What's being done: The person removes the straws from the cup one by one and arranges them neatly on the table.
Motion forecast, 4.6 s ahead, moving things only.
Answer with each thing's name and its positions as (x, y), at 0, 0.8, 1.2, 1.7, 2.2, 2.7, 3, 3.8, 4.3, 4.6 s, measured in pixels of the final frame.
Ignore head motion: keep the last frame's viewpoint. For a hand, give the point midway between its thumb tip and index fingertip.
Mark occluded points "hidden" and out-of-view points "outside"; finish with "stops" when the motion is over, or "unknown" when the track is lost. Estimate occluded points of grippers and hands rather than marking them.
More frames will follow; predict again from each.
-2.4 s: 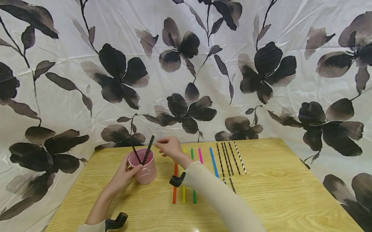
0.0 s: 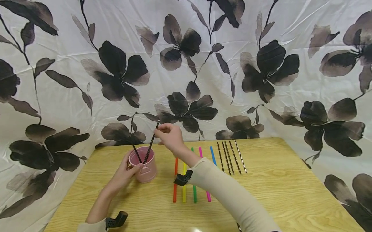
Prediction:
black patterned straw: (153, 139) (191, 138) (220, 148) (243, 171) (250, 192) (250, 200) (248, 203) stops
right hand: (151, 130) (186, 124) (210, 132) (231, 151) (235, 171) (234, 179) (233, 183) (232, 184) (232, 184) (232, 181)

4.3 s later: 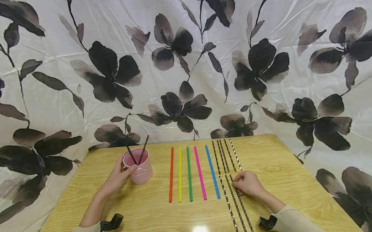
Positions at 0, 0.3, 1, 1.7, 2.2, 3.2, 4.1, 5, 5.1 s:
black patterned straw: (144, 150) (144, 150) (144, 150) (144, 150) (143, 150) (147, 140) (196, 145) (247, 182) (248, 186)
right hand: (227, 182) (227, 179) (188, 146) (147, 142) (138, 146) (144, 130) (187, 127) (233, 159) (234, 163)

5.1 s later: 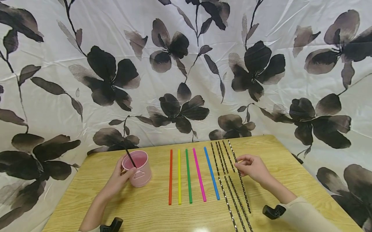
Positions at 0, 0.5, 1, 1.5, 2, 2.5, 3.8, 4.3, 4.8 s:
black patterned straw: (242, 184) (248, 197) (248, 201) (247, 201) (247, 201) (247, 202) (244, 200) stops
right hand: (229, 162) (233, 176) (232, 181) (232, 182) (232, 182) (233, 180) (143, 143) (127, 149) (123, 153)

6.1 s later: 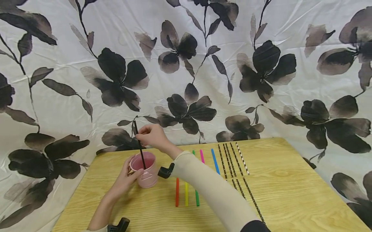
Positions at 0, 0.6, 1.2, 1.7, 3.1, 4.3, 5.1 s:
plain black straw: (140, 145) (153, 136) (201, 142) (236, 150) (264, 200) (265, 205) (265, 205)
right hand: (132, 135) (146, 127) (191, 127) (227, 137) (249, 182) (249, 188) (249, 187)

